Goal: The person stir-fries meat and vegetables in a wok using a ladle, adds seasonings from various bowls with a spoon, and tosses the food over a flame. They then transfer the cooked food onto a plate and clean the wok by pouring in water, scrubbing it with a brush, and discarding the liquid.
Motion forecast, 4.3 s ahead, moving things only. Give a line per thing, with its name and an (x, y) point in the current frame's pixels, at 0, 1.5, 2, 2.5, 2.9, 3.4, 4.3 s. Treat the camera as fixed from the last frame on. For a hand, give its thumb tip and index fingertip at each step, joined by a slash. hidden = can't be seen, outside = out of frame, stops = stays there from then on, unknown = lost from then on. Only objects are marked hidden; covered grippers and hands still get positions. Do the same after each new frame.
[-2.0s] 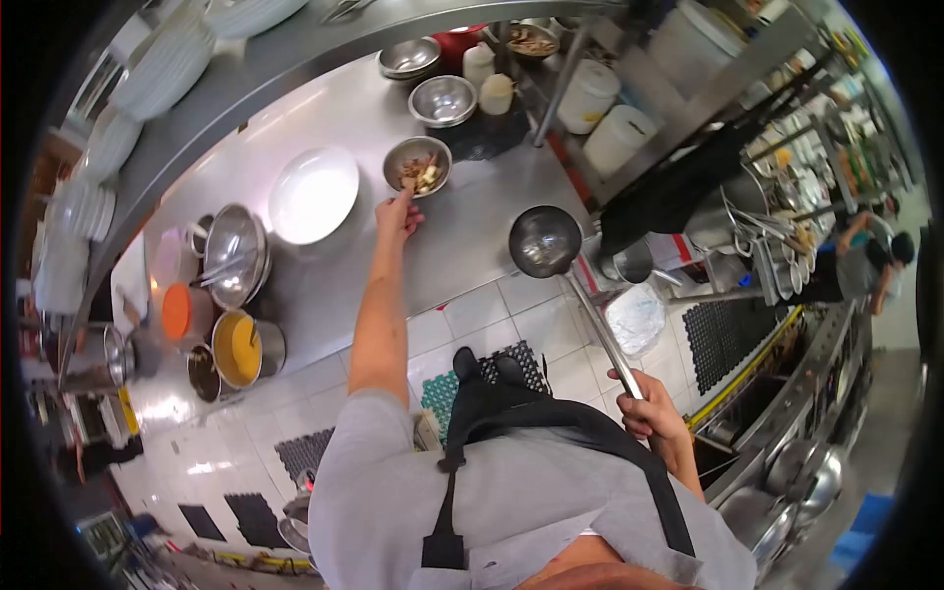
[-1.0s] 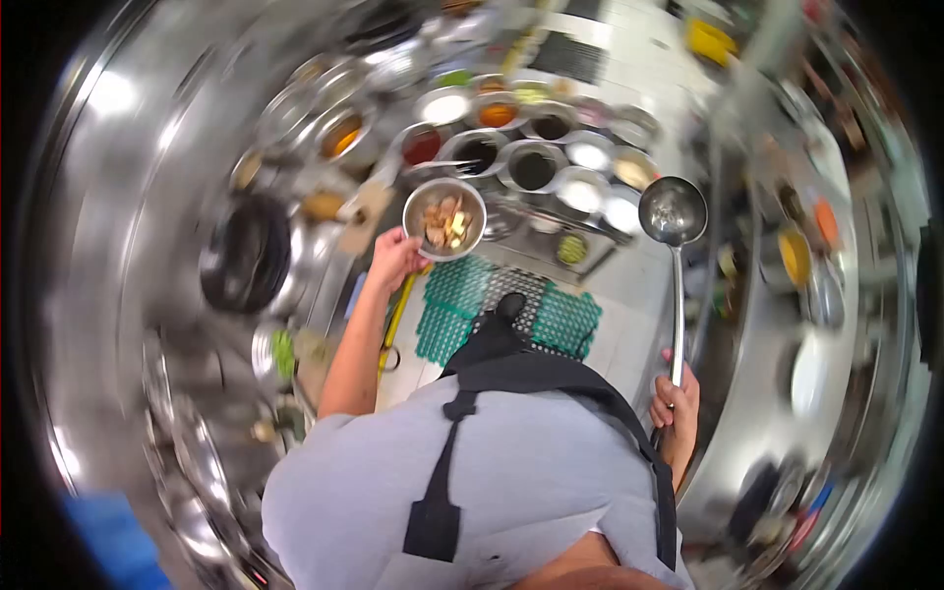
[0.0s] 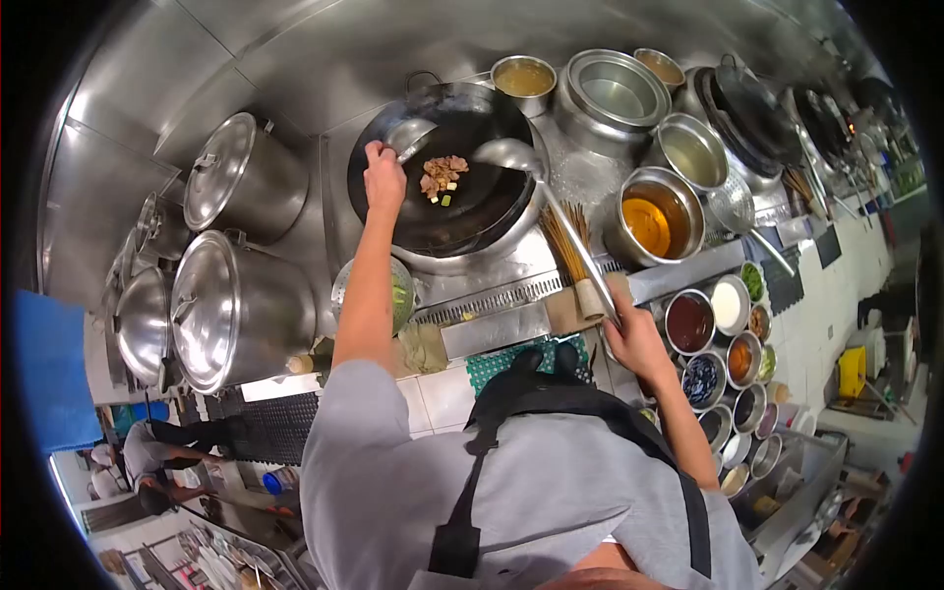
small steel bowl: (409, 140) outside hidden hidden hidden hidden hidden
long-handled steel ladle: (506, 156) (437, 220) (435, 204) (396, 188) (451, 127) (431, 133) (404, 190)
left hand: (393, 162)/(392, 154) outside (522, 575)/(522, 571) (464, 457)/(459, 452) (474, 444)/(476, 443) (418, 419)/(417, 415) (451, 415)/(452, 413)
right hand: (607, 322)/(608, 283) (554, 291)/(547, 260) (527, 257)/(524, 241) (516, 263)/(507, 232) (524, 233)/(527, 202) (506, 230)/(509, 204) (521, 278)/(517, 245)

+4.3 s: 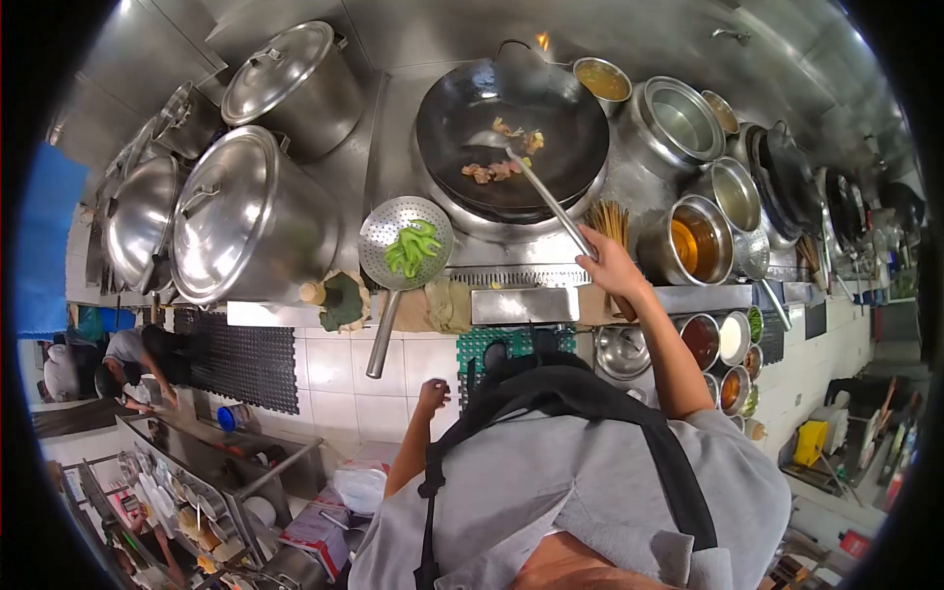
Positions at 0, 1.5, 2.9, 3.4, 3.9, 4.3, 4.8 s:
long-handled steel ladle: (490, 142) (562, 91) (618, 55) (574, 79) (490, 125) (600, 135) (726, 251)
perforated steel strainer: (406, 242) (406, 242) (406, 242) (373, 212) (450, 104) (358, 157) (395, 232)
green pepper pieces: (413, 248) (413, 248) (413, 248) (378, 219) (488, 142) (511, 147) (511, 147)
left hand: (447, 384)/(448, 382) (444, 405)/(436, 401) (355, 381)/(368, 367) (391, 344)/(387, 327) (439, 239)/(417, 206) (381, 293)/(378, 277) (385, 333)/(386, 335)
right hand: (581, 258)/(582, 227) (603, 216)/(606, 189) (644, 153)/(653, 135) (644, 255)/(637, 229) (592, 247)/(589, 209) (629, 313)/(626, 292) (688, 400)/(682, 382)

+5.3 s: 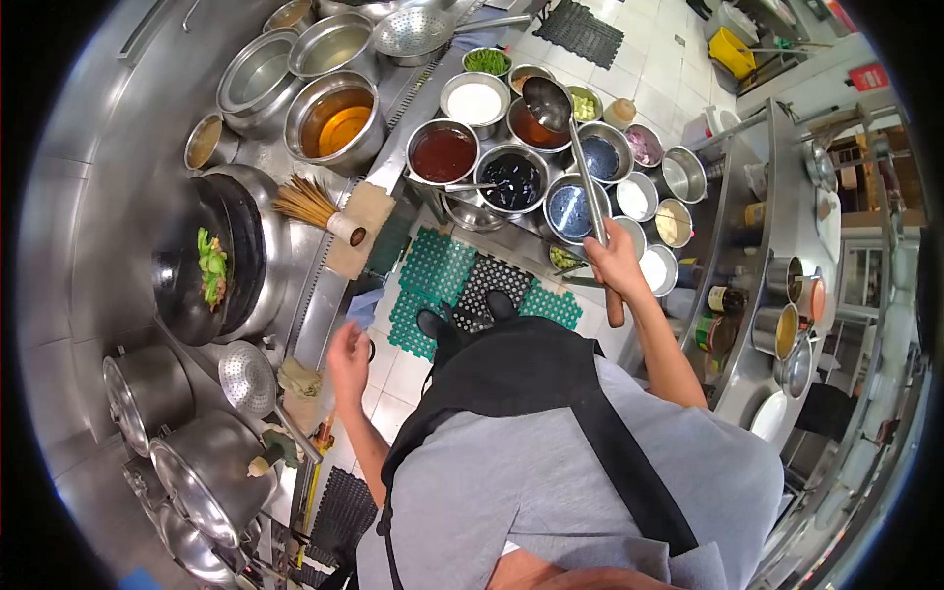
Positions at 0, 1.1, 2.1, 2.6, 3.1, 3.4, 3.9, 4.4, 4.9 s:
long-handled steel ladle: (547, 103) (178, 230) (171, 312) (163, 292) (177, 286) (188, 263) (218, 76) (295, 40) (274, 46)
black wok: (207, 260) (207, 260) (201, 271) (219, 284) (198, 272) (197, 267) (193, 263) stops
green pepper pieces: (211, 267) (211, 267) (209, 291) (173, 272) (199, 294) (198, 283) (197, 273) stops
left hand: (364, 338)/(356, 323) (300, 349)/(296, 336) (221, 307)/(228, 318) (275, 327)/(281, 340) (223, 303)/(229, 313) (226, 293)/(232, 304) stops
right hand: (587, 242)/(591, 239) (295, 261)/(285, 264) (271, 272)/(250, 258) (260, 265)/(235, 246) (295, 275)/(269, 252) (308, 265)/(290, 245) (301, 150)/(299, 140) (337, 98)/(343, 98) (330, 85)/(338, 84)

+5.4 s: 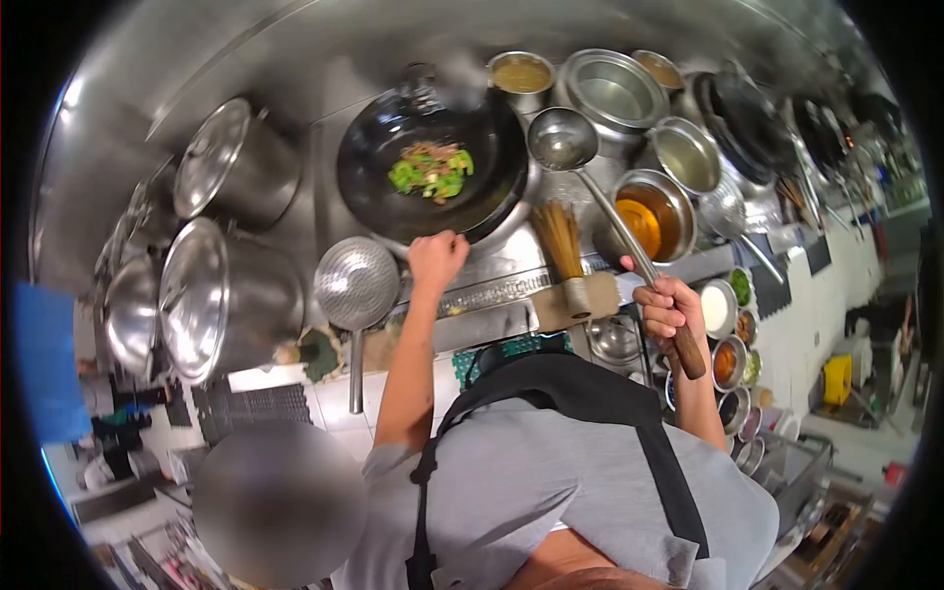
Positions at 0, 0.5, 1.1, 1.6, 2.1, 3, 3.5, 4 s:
long-handled steel ladle: (562, 139) (464, 139) (485, 146) (673, 124) (598, 90) (399, 173) (423, 148) (421, 127)
sauce squeeze bottle: (292, 354) (292, 354) (292, 354) (292, 354) (298, 321) (382, 231) (345, 263) (290, 352)
left hand: (461, 237)/(451, 248) (461, 240)/(452, 250) (460, 244)/(455, 244) (303, 356)/(277, 371) (316, 315)/(300, 313) (400, 238)/(382, 234) (366, 261)/(355, 253) (304, 342)/(293, 343)
right hand: (659, 278)/(629, 260) (531, 241)/(528, 230) (585, 264)/(567, 252) (700, 249)/(696, 242) (650, 260)/(648, 233) (515, 301)/(498, 277) (508, 259)/(499, 243) (484, 230)/(479, 211)

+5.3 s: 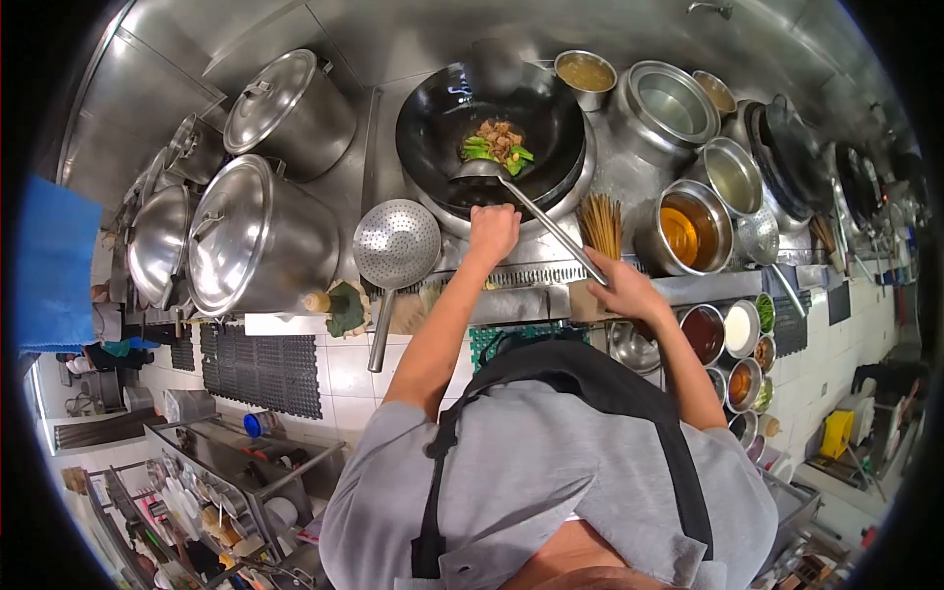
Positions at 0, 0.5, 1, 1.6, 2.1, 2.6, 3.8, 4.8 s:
long-handled steel ladle: (481, 173) (515, 155) (450, 181) (502, 143) (517, 142) (701, 241) (738, 555) (739, 545)
left hand: (519, 216)/(509, 221) (517, 217)/(506, 224) (514, 216)/(504, 222) (515, 214)/(505, 221) (518, 215)/(506, 222) (515, 224)/(516, 212) (736, 477)/(735, 470) (728, 487)/(726, 485)
right hand: (593, 287)/(589, 247) (613, 288)/(611, 248) (573, 278)/(564, 240) (587, 291)/(593, 252) (575, 292)/(588, 261) (665, 428)/(657, 399) outside/(661, 589) outside/(665, 585)

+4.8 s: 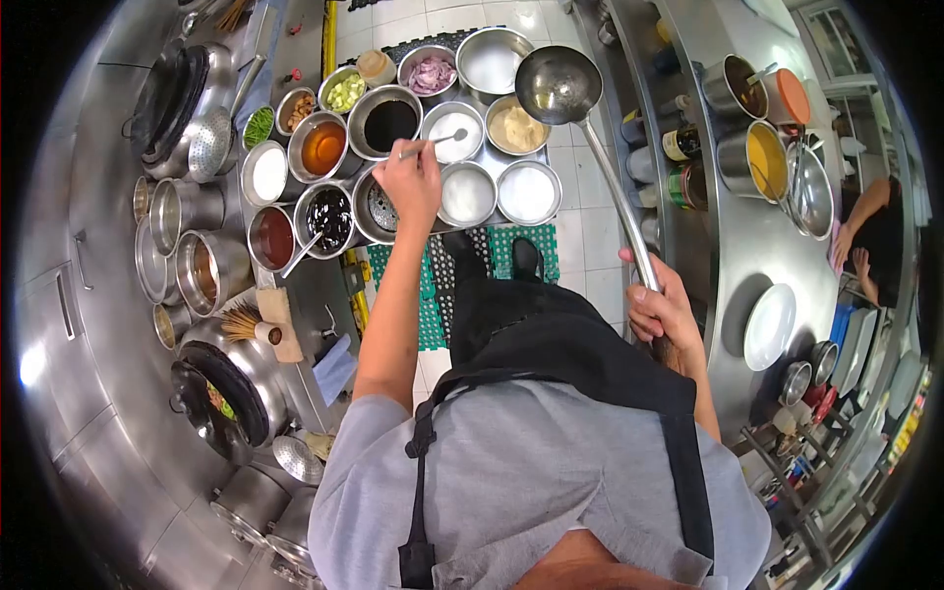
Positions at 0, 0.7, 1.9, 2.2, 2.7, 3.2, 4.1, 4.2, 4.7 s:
long-handled steel ladle: (559, 84) (556, 90) (579, 108) (578, 108) (578, 105) (579, 107) (508, 134) (508, 136) (512, 142)
small metal seasoning spoon: (438, 140) (448, 135) (482, 129) (476, 130) (477, 133) (476, 133) (458, 209) stops
left hand: (432, 146)/(430, 149) (438, 137)/(434, 139) (475, 130)/(473, 132) (469, 129)/(462, 133) (465, 131)/(460, 136) (467, 131)/(461, 136) (454, 212)/(454, 215) (453, 212)/(453, 214) (442, 213)/(439, 216)
right hand: (637, 292)/(623, 256) (641, 292)/(627, 258) (660, 300)/(642, 270) (661, 297)/(643, 267) (661, 293)/(642, 264) (661, 295)/(643, 266) (646, 304)/(626, 272) stops

